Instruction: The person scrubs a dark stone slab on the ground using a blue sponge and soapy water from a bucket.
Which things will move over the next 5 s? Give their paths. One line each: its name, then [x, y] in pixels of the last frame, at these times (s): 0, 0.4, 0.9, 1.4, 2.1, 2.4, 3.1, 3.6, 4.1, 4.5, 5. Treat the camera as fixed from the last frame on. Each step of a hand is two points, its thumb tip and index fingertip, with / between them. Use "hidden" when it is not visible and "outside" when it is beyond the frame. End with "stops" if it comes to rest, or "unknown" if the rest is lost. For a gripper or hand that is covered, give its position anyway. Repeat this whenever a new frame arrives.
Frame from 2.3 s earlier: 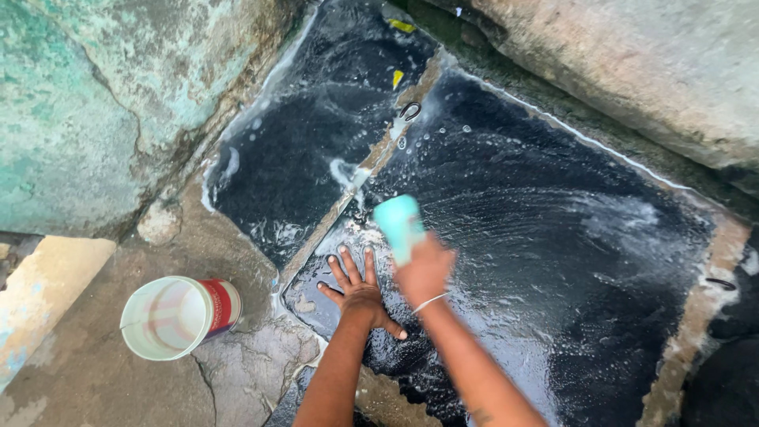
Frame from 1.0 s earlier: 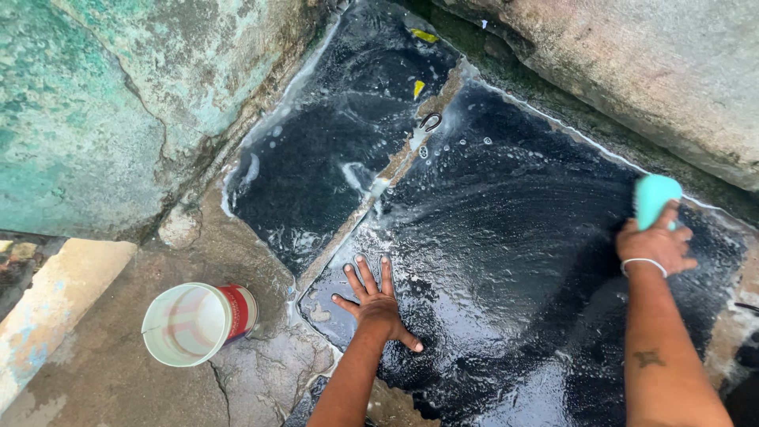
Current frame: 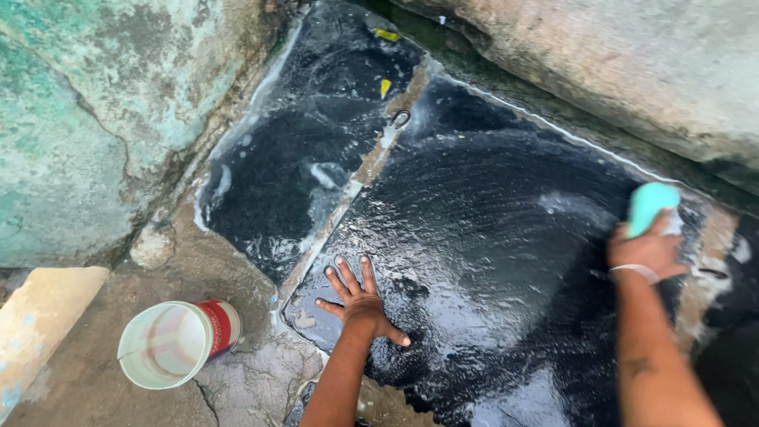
turquoise scrub brush: [650, 210] [396, 247] [635, 229] [516, 256] [388, 297] [579, 217] [493, 198] [337, 315] [477, 201] [379, 241] [350, 281]
left hand: [410, 341]/[360, 260] [411, 342]/[361, 259] [414, 336]/[361, 257] [411, 344]/[359, 260] [377, 348]/[306, 297] [378, 359]/[307, 298] [374, 358]/[304, 296] [368, 349]/[302, 293] [372, 361]/[303, 298] stops
right hand: [609, 224]/[668, 203] [406, 271]/[419, 233] [601, 245]/[644, 238] [507, 288]/[534, 268] [392, 324]/[407, 285] [546, 237]/[588, 216] [480, 225]/[505, 195] [348, 346]/[345, 309] [463, 230]/[503, 208] [392, 273]/[395, 238] [366, 295]/[367, 267]

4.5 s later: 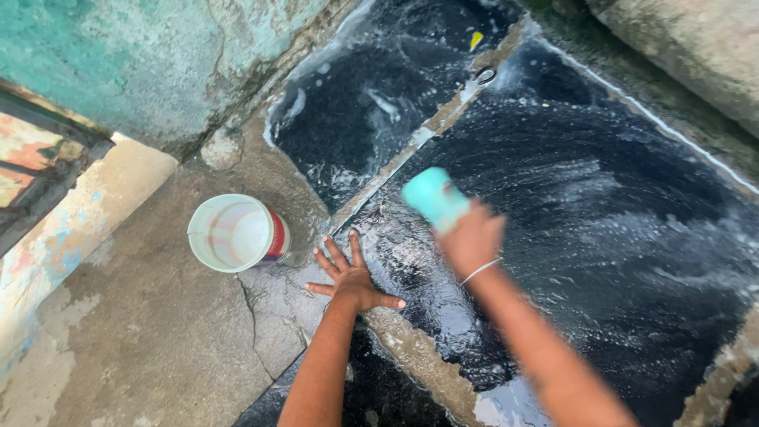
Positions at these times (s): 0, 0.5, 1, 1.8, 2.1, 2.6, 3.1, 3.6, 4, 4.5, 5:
turquoise scrub brush: [436, 199] [400, 231] [564, 135] [523, 114] [354, 232] [454, 136] [598, 262] [497, 287] [568, 347] [527, 119] [544, 167]
left hand: [404, 308]/[349, 235] [405, 309]/[350, 237] [407, 310]/[352, 237] [407, 307]/[351, 234] [405, 308]/[351, 239] [406, 309]/[352, 237] [400, 305]/[344, 235] [506, 302]/[473, 256] [548, 362]/[546, 330] [540, 150]/[525, 128] [544, 186]/[521, 176]
right hand: [442, 233]/[454, 200] [412, 248]/[420, 221] [539, 159]/[575, 132] [498, 142]/[535, 111] [373, 247]/[372, 212] [444, 167]/[467, 140] [568, 286]/[619, 259] [516, 308]/[556, 282] [685, 317]/[733, 333] [697, 310]/[739, 331] [701, 317]/[736, 334]

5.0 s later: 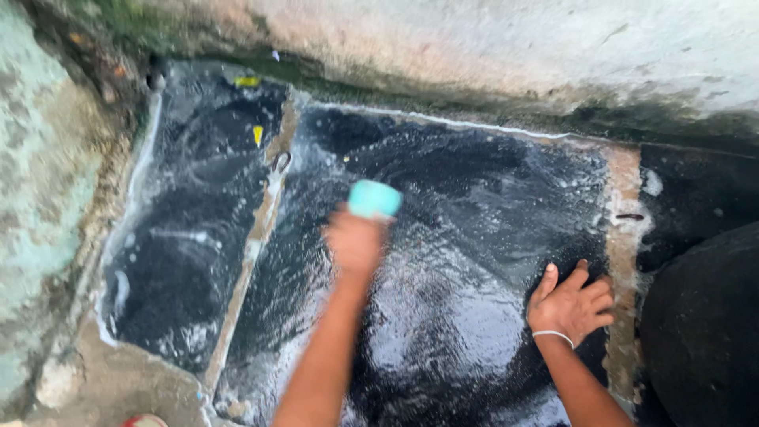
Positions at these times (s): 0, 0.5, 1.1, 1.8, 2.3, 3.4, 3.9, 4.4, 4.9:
turquoise scrub brush: [372, 204] [542, 268] [397, 164] [329, 126] [472, 179] [301, 293] [463, 397] [365, 312] [242, 317]
left hand: [382, 220]/[360, 221] [524, 275]/[505, 268] [406, 181]/[383, 177] [349, 143]/[332, 138] [477, 199]/[454, 202] [324, 305]/[302, 286] [458, 423]/[454, 393] [369, 331]/[358, 335] [269, 322]/[249, 322]
right hand: [552, 266]/[586, 263] [554, 271]/[589, 260] [555, 264]/[590, 258] [550, 262]/[588, 257] [560, 269]/[590, 261] [573, 318]/[594, 299] [520, 321]/[526, 299] [506, 318]/[525, 301] [505, 321]/[526, 303]

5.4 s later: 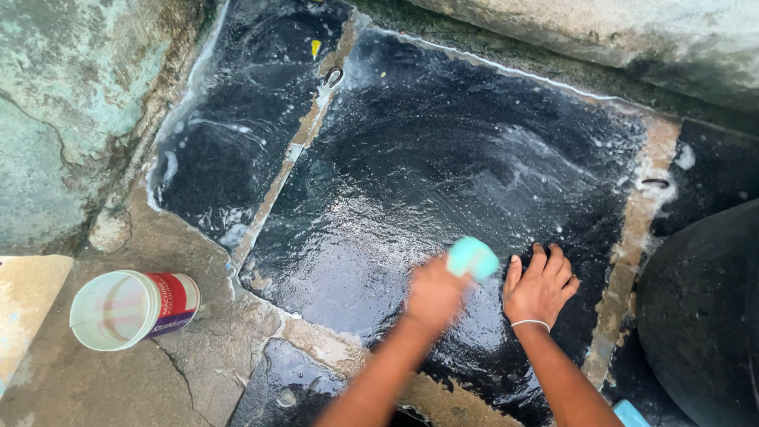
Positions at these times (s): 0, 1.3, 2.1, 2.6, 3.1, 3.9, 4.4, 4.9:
turquoise scrub brush: [468, 261] [432, 218] [434, 207] [248, 143] [458, 251] [419, 176] [401, 123] [338, 111]
left hand: [458, 271]/[442, 261] [430, 234]/[417, 236] [427, 221]/[409, 205] [271, 155]/[255, 150] [441, 261]/[447, 241] [419, 187]/[391, 175] [404, 139]/[391, 142] [354, 132]/[336, 121]

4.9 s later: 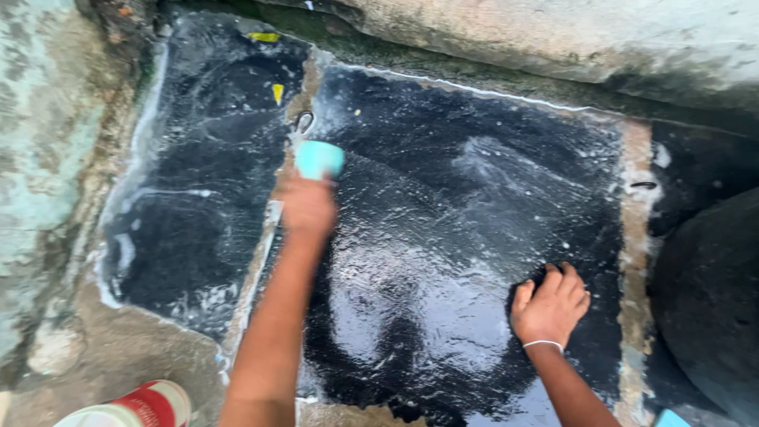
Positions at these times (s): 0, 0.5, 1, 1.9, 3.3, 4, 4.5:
turquoise scrub brush: [318, 164] [495, 266] [397, 160] [498, 260] [383, 154] [314, 152] [432, 223]
left hand: [339, 183]/[316, 173] [481, 279]/[474, 261] [399, 184]/[379, 173] [476, 263]/[468, 248] [400, 177]/[391, 165] [339, 169]/[319, 153] [435, 241]/[408, 225]

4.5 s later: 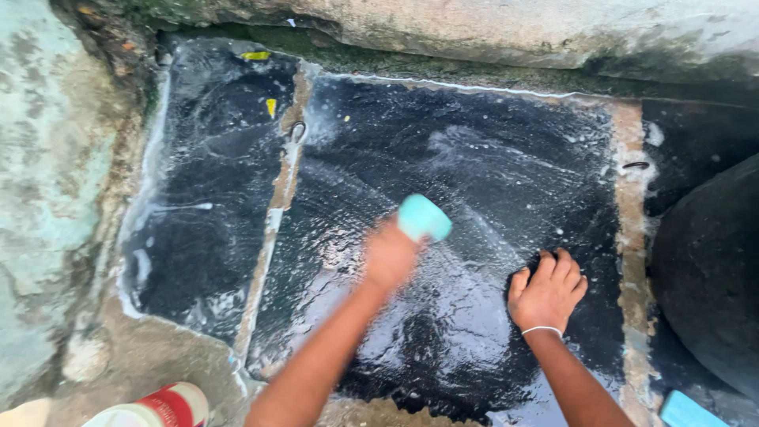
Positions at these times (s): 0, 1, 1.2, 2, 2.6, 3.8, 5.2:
turquoise scrub brush: [421, 222] [376, 195] [490, 297] [452, 233] [503, 264] [355, 172] [478, 272]
left hand: [425, 239]/[398, 225] [380, 211]/[357, 205] [464, 294]/[453, 281] [449, 244]/[428, 233] [483, 274]/[490, 252] [364, 187]/[337, 180] [396, 285]/[389, 257]
right hand: [524, 271]/[546, 252] [524, 269]/[545, 250] [525, 268]/[546, 249] [525, 269]/[546, 250] [527, 271]/[549, 251] [524, 270]/[544, 251] [485, 294]/[485, 260]

